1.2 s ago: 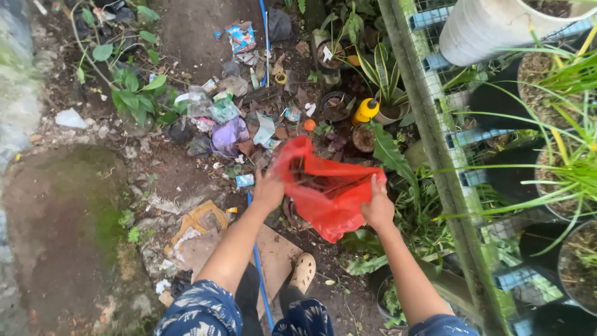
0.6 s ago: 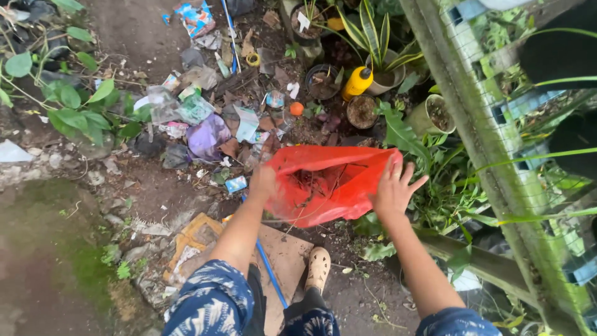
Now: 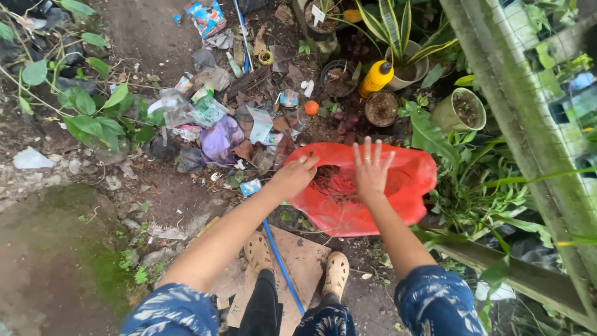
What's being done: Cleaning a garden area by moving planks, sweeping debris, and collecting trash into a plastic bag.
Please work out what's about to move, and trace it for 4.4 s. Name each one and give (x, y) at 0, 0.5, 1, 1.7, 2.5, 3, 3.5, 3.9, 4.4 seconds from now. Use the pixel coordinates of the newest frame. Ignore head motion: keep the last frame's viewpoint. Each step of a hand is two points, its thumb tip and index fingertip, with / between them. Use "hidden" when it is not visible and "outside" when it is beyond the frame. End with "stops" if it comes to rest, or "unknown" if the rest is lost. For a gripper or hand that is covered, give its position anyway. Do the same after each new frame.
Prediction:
red plastic bag: (359, 189) (322, 187) (306, 165) (299, 155) (302, 169) (320, 175) (338, 174) (325, 151) (303, 154)
crumpled purple plastic bag: (222, 141) (222, 141) (222, 141) (217, 132) (223, 130) (334, 170) (330, 181) (319, 161) (313, 169)
left hand: (306, 173)/(310, 167) (269, 134)/(273, 132) (324, 214)/(325, 201) (231, 164)/(230, 154) (239, 151)/(245, 145) (323, 180)/(323, 177) (282, 169)/(278, 156) (283, 163)/(284, 140) (301, 171)/(300, 163)
right hand: (365, 169)/(363, 152) (382, 151)/(371, 149) (370, 148)/(355, 146) (357, 129)/(360, 120) (340, 163)/(353, 132) (354, 163)/(360, 136) (387, 180)/(397, 153) (372, 188)/(382, 159) (338, 170)/(340, 171)

